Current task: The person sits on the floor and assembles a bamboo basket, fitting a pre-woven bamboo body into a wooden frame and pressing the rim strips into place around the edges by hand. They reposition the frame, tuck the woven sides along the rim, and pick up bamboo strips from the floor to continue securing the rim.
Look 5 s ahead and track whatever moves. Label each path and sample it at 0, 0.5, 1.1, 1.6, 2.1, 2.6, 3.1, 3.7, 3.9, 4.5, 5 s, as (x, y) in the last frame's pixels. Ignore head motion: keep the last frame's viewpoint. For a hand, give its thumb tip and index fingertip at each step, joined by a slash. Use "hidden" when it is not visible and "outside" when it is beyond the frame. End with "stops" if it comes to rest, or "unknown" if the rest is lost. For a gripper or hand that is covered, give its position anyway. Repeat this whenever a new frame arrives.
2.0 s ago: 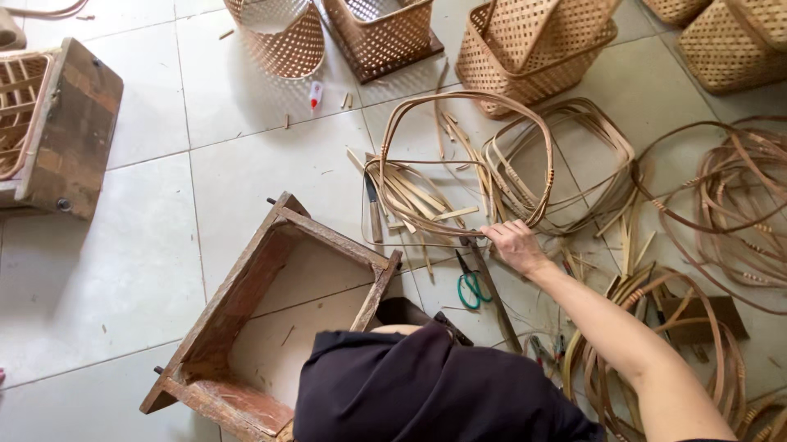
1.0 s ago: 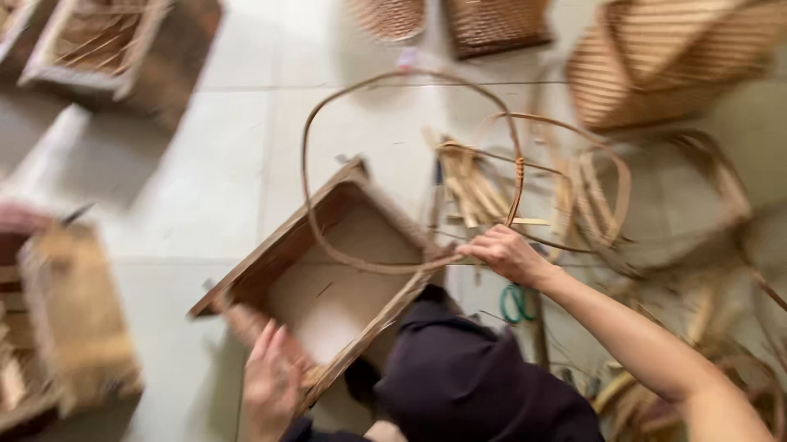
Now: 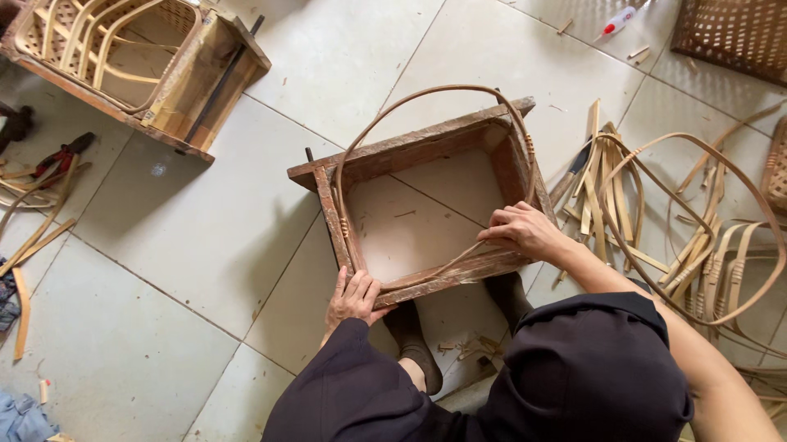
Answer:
bamboo rim hoop: (435, 190) (432, 200) (423, 216) (406, 244) (414, 233) (416, 213) (424, 203) (413, 199) (410, 201) (429, 178) (405, 218)
left hand: (388, 308)/(376, 282) (389, 310)/(378, 288) (389, 316)/(373, 296) (373, 338)/(356, 318) (379, 330)/(364, 313) (376, 314)/(364, 302) (335, 186)/(311, 182) (393, 162)/(393, 145) (406, 155)/(402, 146) (414, 150)/(404, 145) (405, 156)/(400, 147)
right hand: (496, 244)/(480, 237) (529, 208)/(547, 169) (534, 234)/(529, 198) (512, 291)/(510, 284) (518, 290)/(527, 287) (451, 154)/(435, 136) (427, 150)/(410, 140) (418, 156)/(408, 146) (470, 133)/(463, 106) (496, 120)/(491, 74) (544, 202)/(540, 191)

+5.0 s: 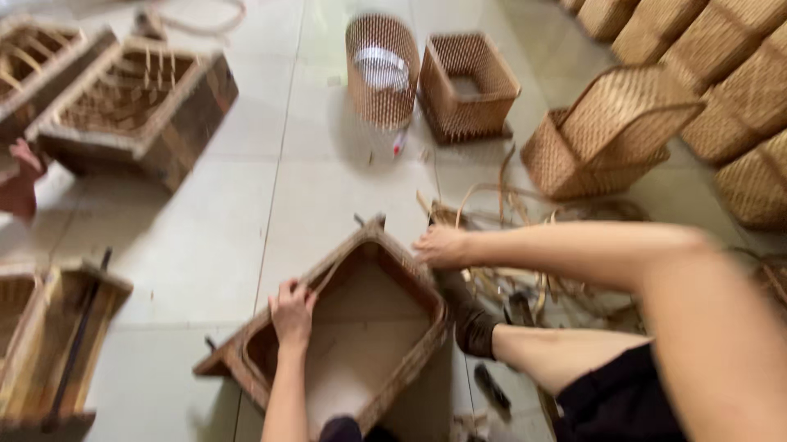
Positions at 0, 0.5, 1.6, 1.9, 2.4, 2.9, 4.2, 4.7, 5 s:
rectangular wooden mold frame: (338, 338) (353, 327) (369, 285) (363, 304) (364, 301) (373, 288) (361, 285) (363, 290) (361, 320)
bamboo rim hoop: (342, 338) (355, 324) (371, 280) (367, 300) (369, 301) (378, 288) (376, 300) (367, 302) (364, 308)
left hand: (316, 290)/(308, 284) (328, 285)/(320, 284) (357, 249)/(335, 236) (421, 339)/(412, 335) (427, 349)/(414, 342) (433, 372)/(416, 338) (268, 384)/(258, 377) (282, 391)/(267, 383) (287, 412)/(272, 404)
right hand: (431, 265)/(424, 260) (468, 316)/(455, 310) (408, 344)/(396, 340) (471, 287)/(470, 287) (476, 285)/(476, 282) (369, 258)/(346, 240) (442, 230)/(440, 222) (432, 226)/(423, 217) (435, 244)/(425, 237)

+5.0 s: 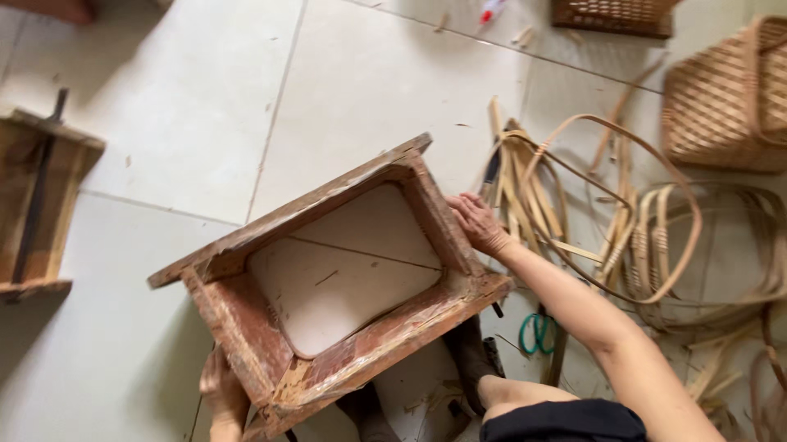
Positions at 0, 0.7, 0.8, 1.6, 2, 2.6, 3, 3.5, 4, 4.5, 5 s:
bamboo rim hoop: (344, 270) (355, 290) (355, 290) (355, 290) (355, 290) (355, 290) (355, 290) (355, 290) hidden hidden hidden
bamboo rim hoop: (612, 209) (725, 157) (786, 195) (362, 264) (387, 254) (351, 255) (353, 272) (355, 280) (353, 248) stops
left hand: (242, 349)/(228, 338) (267, 372)/(253, 358) (341, 376)/(320, 345) (142, 348)/(196, 303) (302, 346)/(292, 322) (340, 394)/(311, 373) (332, 404)/(311, 387) (331, 401)/(311, 387) (337, 374)/(306, 358) stops
right hand: (456, 214)/(447, 202) (603, 212)/(618, 210) (653, 215)/(681, 206) (470, 323)/(438, 323) (452, 331)/(413, 326) (407, 336)/(382, 332) (460, 267)/(472, 224) (474, 277)/(474, 235) (459, 256)/(458, 216) (464, 287)/(450, 260) (468, 281)/(452, 261)

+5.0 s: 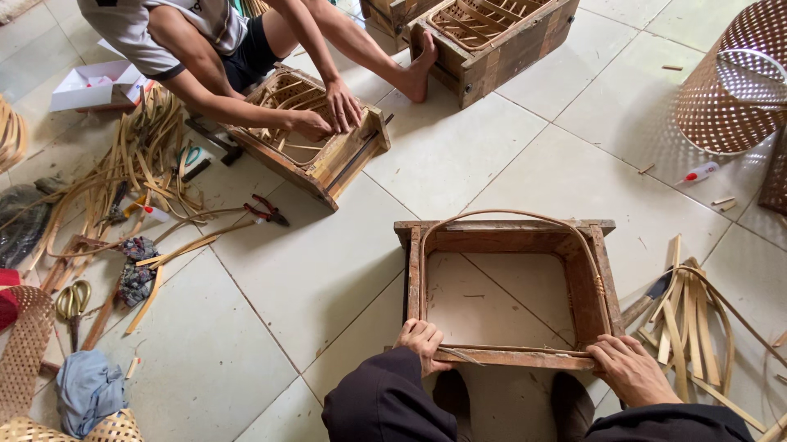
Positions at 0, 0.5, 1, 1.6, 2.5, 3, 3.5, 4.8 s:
bamboo rim hoop: (513, 282) (514, 283) (514, 281) (514, 281) (513, 283) (513, 291) (512, 293) (504, 308)
left hand: (449, 369)/(437, 337) (448, 369)/(438, 337) (449, 368)/(437, 337) (448, 368)/(438, 335) (448, 369)/(437, 339) (452, 379)/(439, 348) (452, 380)/(438, 350) (447, 382)/(436, 357)
right hand: (597, 371)/(588, 344) (598, 372)/(590, 345) (598, 369)/(590, 343) (598, 368)/(591, 342) (595, 373)/(587, 347) (596, 381)/(590, 352) (589, 378)/(586, 356) (581, 383)/(577, 366)

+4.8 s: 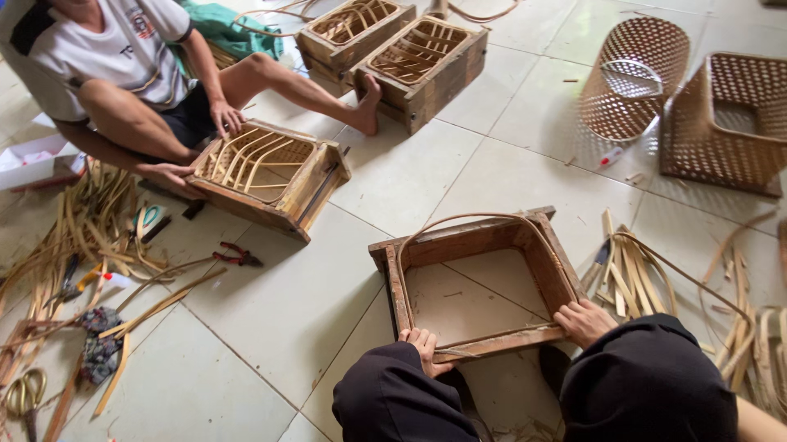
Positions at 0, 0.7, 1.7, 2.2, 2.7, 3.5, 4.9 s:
bamboo rim hoop: (486, 282) (468, 294) (475, 280) (476, 282) (468, 285) (467, 291) (477, 289)
left hand: (451, 362)/(436, 341) (443, 363)/(433, 346) (403, 274)/(392, 275) (400, 265)/(384, 271) (454, 248)/(452, 241) (459, 254)/(454, 246) (473, 247)/(465, 240)
right hand: (564, 331)/(557, 316) (557, 348)/(567, 340) (463, 228)/(450, 222) (466, 247)/(455, 239) (470, 245)/(462, 236) (535, 231)/(528, 204) (593, 328)/(590, 328)

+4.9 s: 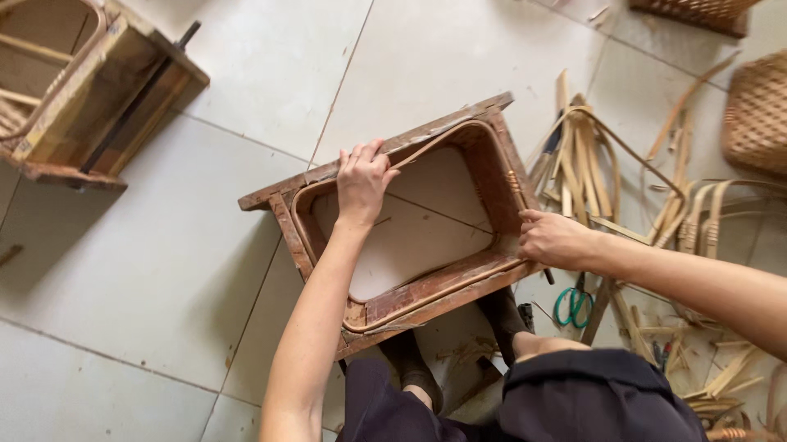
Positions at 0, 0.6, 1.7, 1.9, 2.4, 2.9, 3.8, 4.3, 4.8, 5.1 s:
rectangular wooden mold frame: (400, 227) (421, 208) stops
bamboo rim hoop: (403, 227) (410, 218) (413, 210) (413, 210) (413, 210) hidden hidden hidden hidden hidden
bamboo rim hoop: (406, 227) (424, 222) (416, 227) (415, 227) (415, 226) (435, 203) stops
woven bamboo band: hidden hidden hidden hidden hidden hidden outside outside outside (465, 160)
left hand: (396, 173)/(384, 167) (403, 166)/(390, 159) (444, 319)/(433, 269) (439, 319)/(438, 277) (440, 316)/(440, 281) (446, 310)/(426, 269) outside unknown
right hand: (535, 257)/(531, 256) (460, 285)/(448, 270) (486, 297)/(453, 266) (484, 296)/(454, 271) (431, 203)/(412, 169) (431, 180)/(418, 141) unknown

